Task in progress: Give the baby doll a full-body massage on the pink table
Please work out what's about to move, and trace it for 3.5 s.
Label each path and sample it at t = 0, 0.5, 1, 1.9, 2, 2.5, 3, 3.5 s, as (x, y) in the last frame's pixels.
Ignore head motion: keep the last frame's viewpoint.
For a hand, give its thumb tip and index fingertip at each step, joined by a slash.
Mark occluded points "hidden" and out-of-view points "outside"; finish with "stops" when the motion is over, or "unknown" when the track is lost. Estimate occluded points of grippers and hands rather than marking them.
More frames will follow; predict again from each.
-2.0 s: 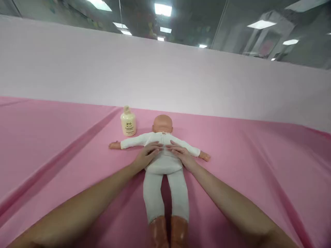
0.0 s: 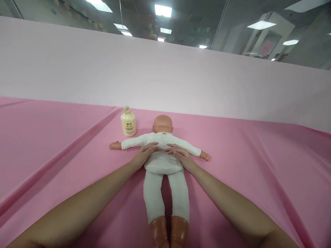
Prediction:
left hand: (157, 147)/(163, 151) (159, 149)/(162, 149) (158, 150)/(163, 144) (163, 160)/(164, 160) (162, 157)/(163, 157) (157, 149)/(158, 150) (160, 150)/(160, 144) (160, 145)/(159, 141)
right hand: (173, 152)/(167, 154) (172, 150)/(168, 149) (173, 149)/(169, 141) (167, 165)/(165, 160) (168, 160)/(166, 157) (170, 153)/(167, 150) (169, 150)/(168, 144) (170, 143)/(169, 141)

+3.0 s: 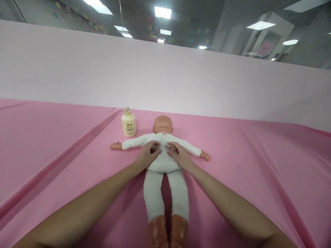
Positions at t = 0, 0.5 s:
right hand: (169, 151)/(168, 145) (170, 144)/(169, 141)

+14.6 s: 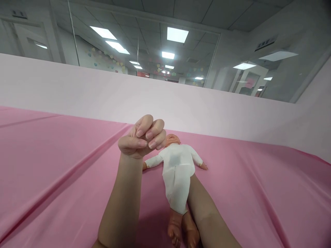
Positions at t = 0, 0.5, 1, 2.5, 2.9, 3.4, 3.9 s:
left hand: (148, 139)/(141, 130) (139, 144)/(133, 132) (136, 139)/(124, 127) (132, 132)/(137, 126) (131, 131)/(136, 124) (133, 130)/(139, 124) (135, 132)/(140, 125)

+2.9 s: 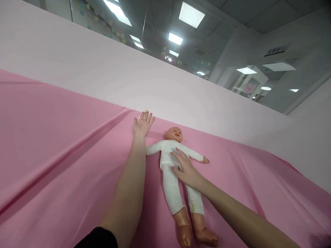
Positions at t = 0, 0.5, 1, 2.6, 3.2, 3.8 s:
left hand: (136, 117)/(143, 111) (138, 117)/(146, 110) (140, 119)/(147, 112) (146, 118)/(152, 115) (174, 133)/(172, 127) (174, 132)/(172, 126)
right hand: (173, 167)/(170, 153) (157, 108)/(154, 103) (147, 107)/(145, 106) (154, 129)/(154, 120) (177, 134)/(180, 129) (179, 135)/(181, 130)

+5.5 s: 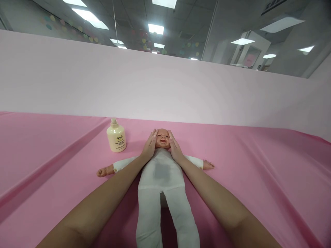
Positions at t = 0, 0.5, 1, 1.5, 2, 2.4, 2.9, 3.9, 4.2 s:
left hand: (156, 136)/(158, 130) (160, 139)/(160, 130) (163, 141)/(157, 129) (157, 136)/(157, 129) (159, 137)/(157, 129) (159, 137)/(158, 129) (160, 138)/(158, 129) (163, 144)/(157, 129) (159, 137)/(157, 129)
right hand: (172, 137)/(170, 130) (169, 141)/(165, 131) (168, 139)/(172, 131) (168, 139)/(171, 131) (169, 139)/(171, 131) (169, 139)/(171, 131) (167, 140)/(171, 130) (161, 147)/(172, 130) (162, 149)/(172, 130)

